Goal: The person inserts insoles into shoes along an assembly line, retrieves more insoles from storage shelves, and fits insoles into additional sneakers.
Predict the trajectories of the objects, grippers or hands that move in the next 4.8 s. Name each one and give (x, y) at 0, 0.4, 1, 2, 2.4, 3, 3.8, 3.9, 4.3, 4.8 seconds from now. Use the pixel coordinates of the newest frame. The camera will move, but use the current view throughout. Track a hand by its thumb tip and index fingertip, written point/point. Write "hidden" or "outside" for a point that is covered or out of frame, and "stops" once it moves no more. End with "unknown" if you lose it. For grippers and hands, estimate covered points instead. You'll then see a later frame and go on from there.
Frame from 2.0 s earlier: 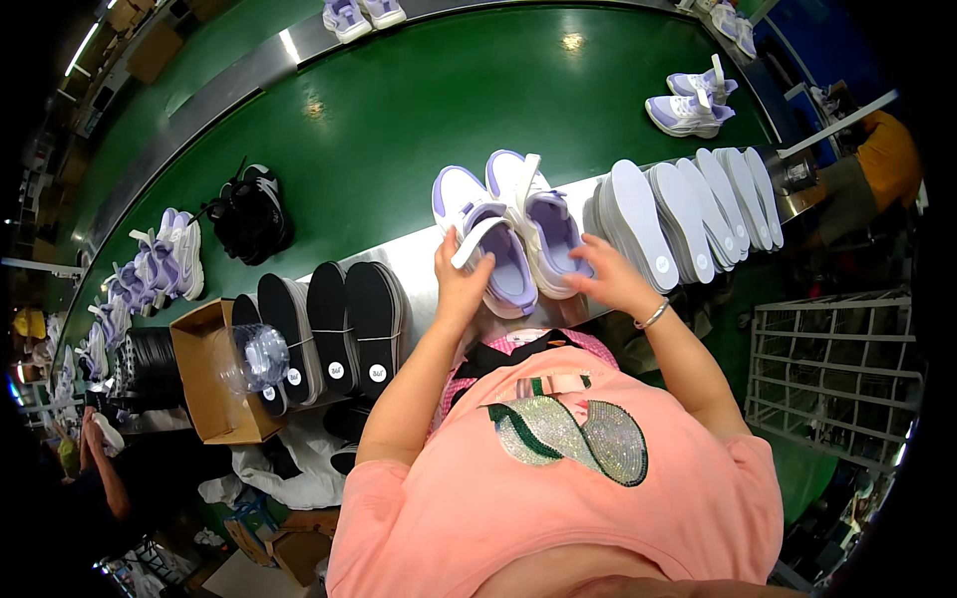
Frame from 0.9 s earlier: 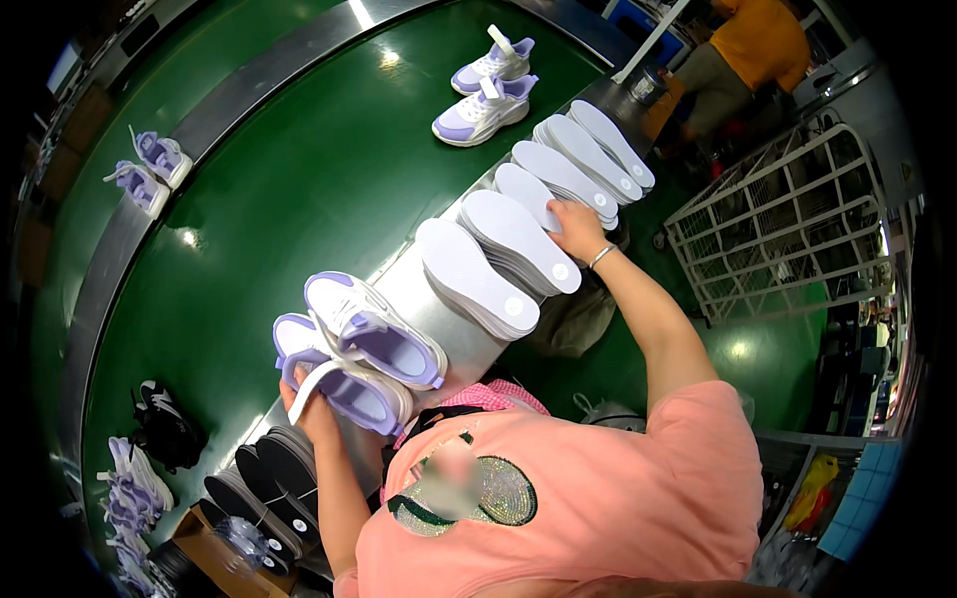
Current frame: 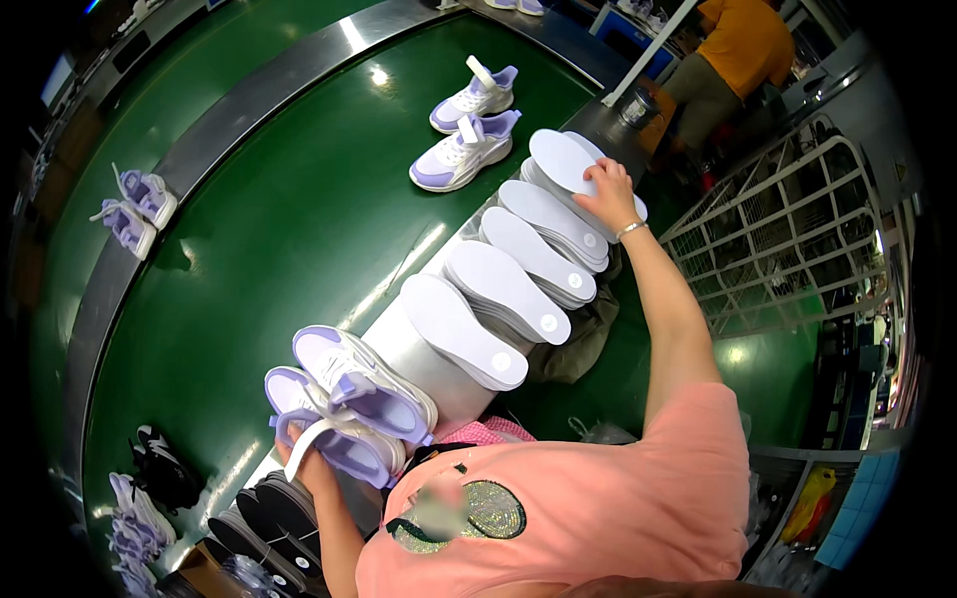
white and purple sneaker: (332, 431) (333, 419) (318, 410) (330, 411) (326, 413) (330, 412) (327, 431) (329, 422) (318, 431) (307, 439)
light grey insole: (568, 164) (404, 345) (352, 434) (362, 431) hidden hidden (363, 457) (371, 435) hidden hidden
left hand: (292, 426)/(294, 419) (305, 410)/(301, 403) (316, 408)/(301, 406) (330, 411)/(306, 394) (337, 423)/(309, 409) (337, 419)/(305, 407) (329, 440)/(311, 429) (326, 425)/(315, 415) (301, 430)/(302, 416) (322, 418)/(276, 389)
right hand: (581, 201)/(588, 182) (465, 369)/(467, 354) (370, 447)/(370, 434) (390, 445)/(391, 436) (365, 440)/(367, 430) (376, 434)/(375, 424) (391, 473)/(378, 453) (402, 465)/(396, 449) (379, 487)/(379, 471) (563, 193)/(565, 179)

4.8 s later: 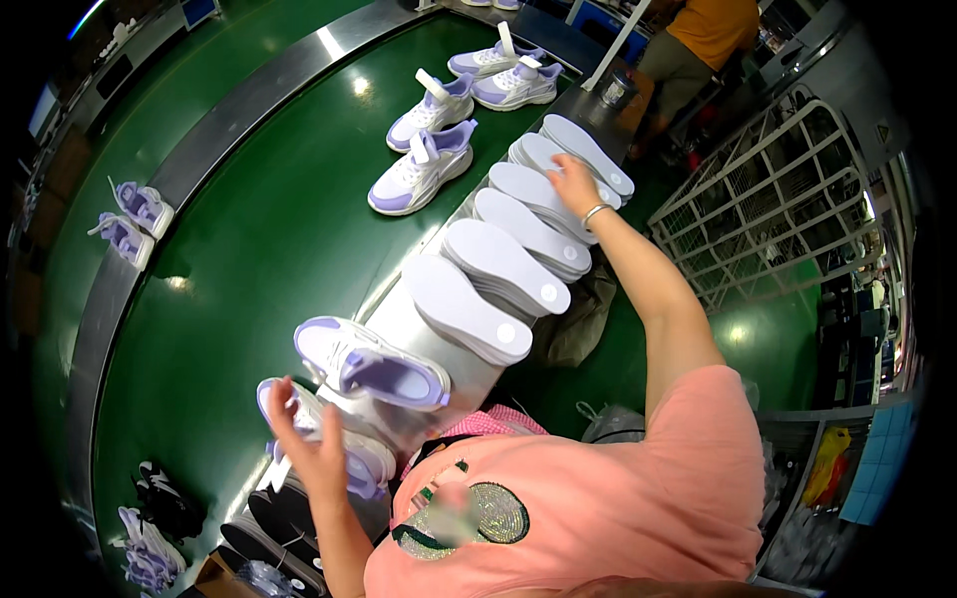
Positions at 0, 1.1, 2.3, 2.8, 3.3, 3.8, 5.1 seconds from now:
white and purple sneaker: (341, 446) (341, 446) (341, 446) (341, 446) (341, 446) (297, 417) (187, 412)
white and purple sneaker: (371, 363) (384, 367) (398, 359) (398, 364) (399, 368) (354, 369) (213, 375)
white and purple sneaker: (420, 172) (420, 172) (420, 172) (420, 172) (420, 172) (420, 172) (368, 168)
white and purple sneaker: (429, 115) (429, 115) (429, 115) (429, 115) (429, 115) (429, 115) (376, 126)
light grey insole: (546, 157) (482, 371) hidden (422, 368) (422, 370) (384, 391) hidden
left hand: (325, 411)/(277, 384) (357, 352)/(351, 350) (365, 356)/(354, 353) (363, 355)/(351, 352) (365, 363)/(349, 359) (371, 419)/(319, 415) (353, 400)/(334, 386)
right hand: (550, 175)/(551, 161) (473, 373)/(484, 379) (434, 379)/(438, 375) (455, 389)/(455, 381) (467, 394)/(461, 387) (409, 453)/(406, 431) (413, 174)/(422, 154)

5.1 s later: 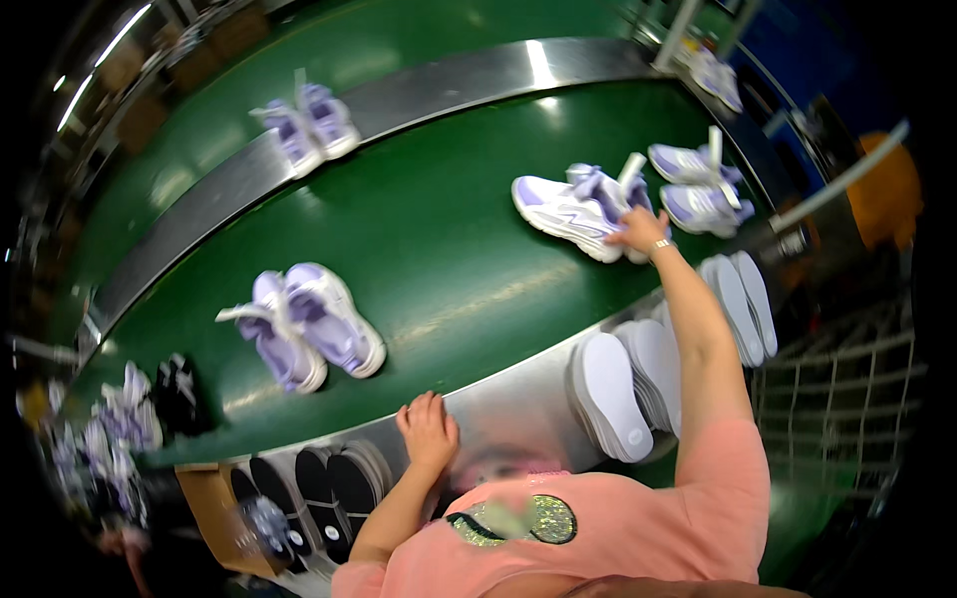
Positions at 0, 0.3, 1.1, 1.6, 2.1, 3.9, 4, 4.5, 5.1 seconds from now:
white and purple sneaker: (568, 214) (465, 245) (474, 415) (461, 412) (463, 415) (469, 419) (469, 419) (443, 423) (435, 443)
white and purple sneaker: (610, 191) (546, 255) (465, 543) (465, 543) (465, 543) (465, 543) (465, 543) (465, 543) (513, 433)
light grey insole: hidden (611, 398) (616, 370) (514, 441) (489, 442) (493, 441) (488, 438) (444, 473) (444, 473)
left hand: (449, 418)/(438, 398) (448, 401)/(427, 385) (456, 395)/(461, 395) (460, 401)/(457, 393) (470, 413)/(458, 393) (459, 400)/(469, 397) (457, 399)/(469, 399) (420, 394)/(432, 398) (326, 493)/(327, 485)
right hand: (606, 243)/(620, 227) (531, 276)/(549, 253) (606, 396)/(622, 376) (561, 460)/(569, 455) (515, 463)/(518, 449) (512, 464)/(510, 451) (506, 456)/(503, 444) (481, 426)/(482, 425) (541, 453)/(540, 445)

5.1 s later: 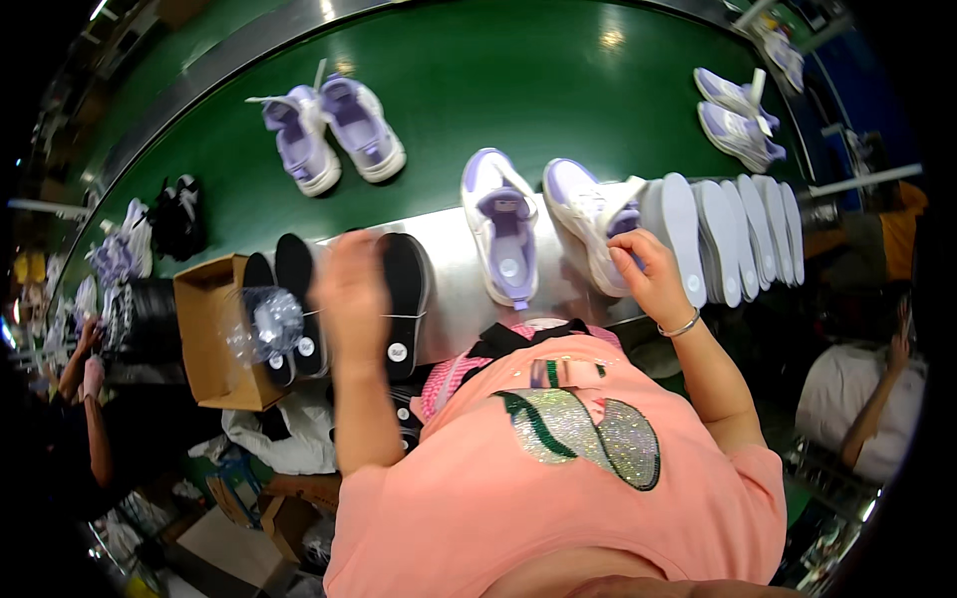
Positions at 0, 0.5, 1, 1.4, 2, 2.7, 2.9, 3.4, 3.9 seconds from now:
white and purple sneaker: (501, 227) (504, 223) (520, 205) (528, 212) (537, 206) stops
white and purple sneaker: (594, 221) (607, 221) (607, 221) (607, 221) (607, 221) (607, 235) stops
light grey insole: (510, 259) (510, 254) hidden hidden hidden (549, 237) stops
light grey insole: hidden hidden hidden (728, 241) (728, 228) (647, 295) (644, 266) (627, 256) hidden
left hand: (365, 253)/(367, 248) (384, 248)/(363, 229) (511, 234)/(502, 217) (518, 240)/(498, 208) (560, 241)/(551, 195) (625, 221)/(612, 215) (617, 217)/(607, 211) (624, 220)/(613, 213) (627, 217)/(615, 211)
right hand: (614, 257)/(614, 249) (520, 266)/(516, 263) (523, 247)/(530, 248) (532, 261)/(536, 262) (714, 248)/(732, 243) (630, 276)/(637, 275) (653, 294)/(662, 278) (627, 273)/(629, 275) (624, 269)/(621, 266)

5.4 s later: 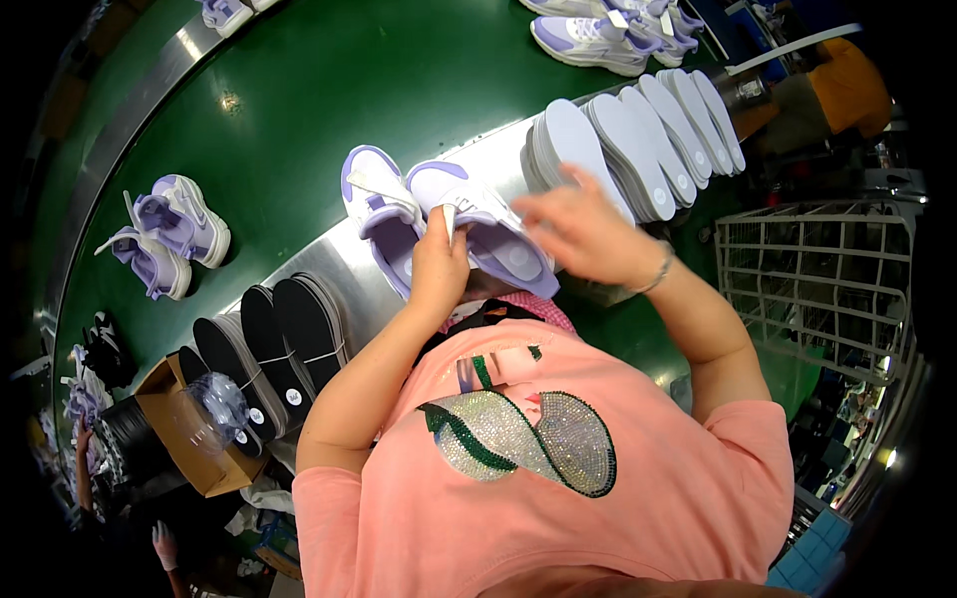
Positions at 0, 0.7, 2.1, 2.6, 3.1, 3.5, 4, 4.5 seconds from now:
white and purple sneaker: (383, 214) (391, 215) (266, 124) stops
white and purple sneaker: (481, 227) (463, 208) (315, 102) stops
white and purple sneaker: (592, 42) (592, 42) (564, 49) (464, 74) (425, 233) (481, 206) stops
white and purple sneaker: (576, 6) (576, 6) (558, 1) (495, 12) (467, 173) (501, 181) stops
light grey insole: (511, 257) (492, 232) hidden hidden hidden hidden hidden hidden
stack of light grey insoles: (719, 121) (719, 121) (719, 121) (719, 121) (719, 121) (719, 121) (684, 120) (700, 126)
left hand: (464, 226)/(455, 212) (442, 254)/(398, 238) (421, 228)/(404, 207) (415, 206)/(393, 190) (433, 247)/(397, 223) (584, 206)/(573, 162) (715, 169)/(689, 193) (707, 159)/(692, 178)
right hand: (537, 239)/(522, 220) (506, 285)/(503, 271) (597, 41)/(594, 36) (509, 50)/(527, 53) (466, 255)/(487, 246) (678, 156)/(679, 140) (709, 145)/(703, 144) (729, 153)/(716, 148)

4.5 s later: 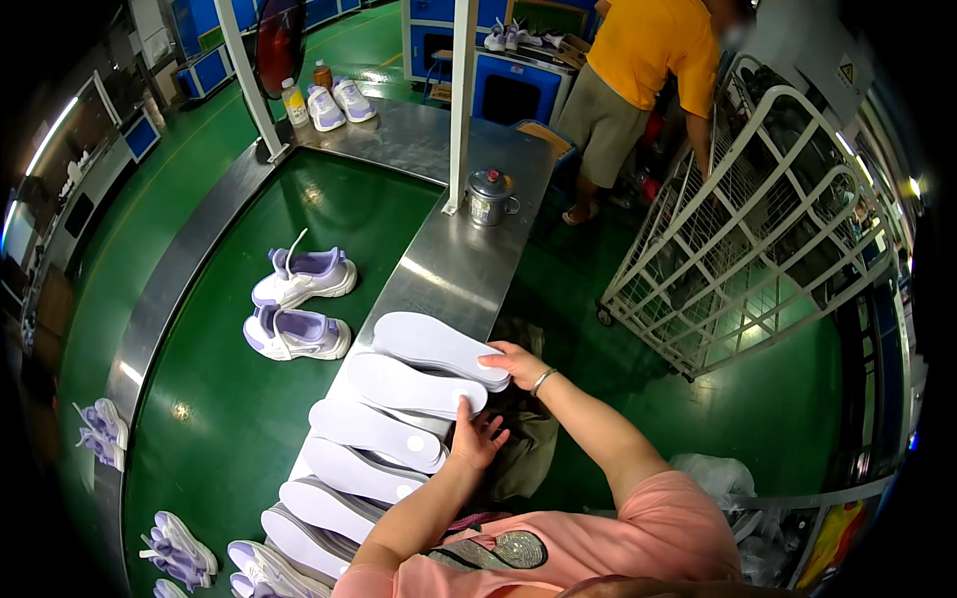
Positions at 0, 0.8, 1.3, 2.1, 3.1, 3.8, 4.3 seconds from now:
stack of light grey insoles: (414, 387) (436, 391) (238, 574) (296, 499) (332, 535) (348, 517) (348, 517)
stack of light grey insoles: (438, 348) (503, 337) (422, 335) (391, 367) (341, 497) (348, 482) (348, 482)
stack of light grey insoles: (362, 471) (362, 471) (362, 471) (402, 430) (418, 372) stops
stack of light grey insoles: (375, 434) (375, 434) (375, 434) (443, 404) (452, 343) (443, 326) (437, 316)
left hand: (455, 400)/(474, 406) (498, 408)/(500, 392) (311, 590)/(294, 552) (338, 526)/(334, 498) (377, 544)/(360, 528) (347, 512)/(332, 510) (353, 512)/(335, 508)
right hand: (480, 360)/(476, 350) (565, 353)/(545, 350) (513, 355)/(474, 344) (456, 353)/(435, 345) (388, 499)/(385, 477) (462, 357)/(466, 312) (468, 342)/(457, 299)

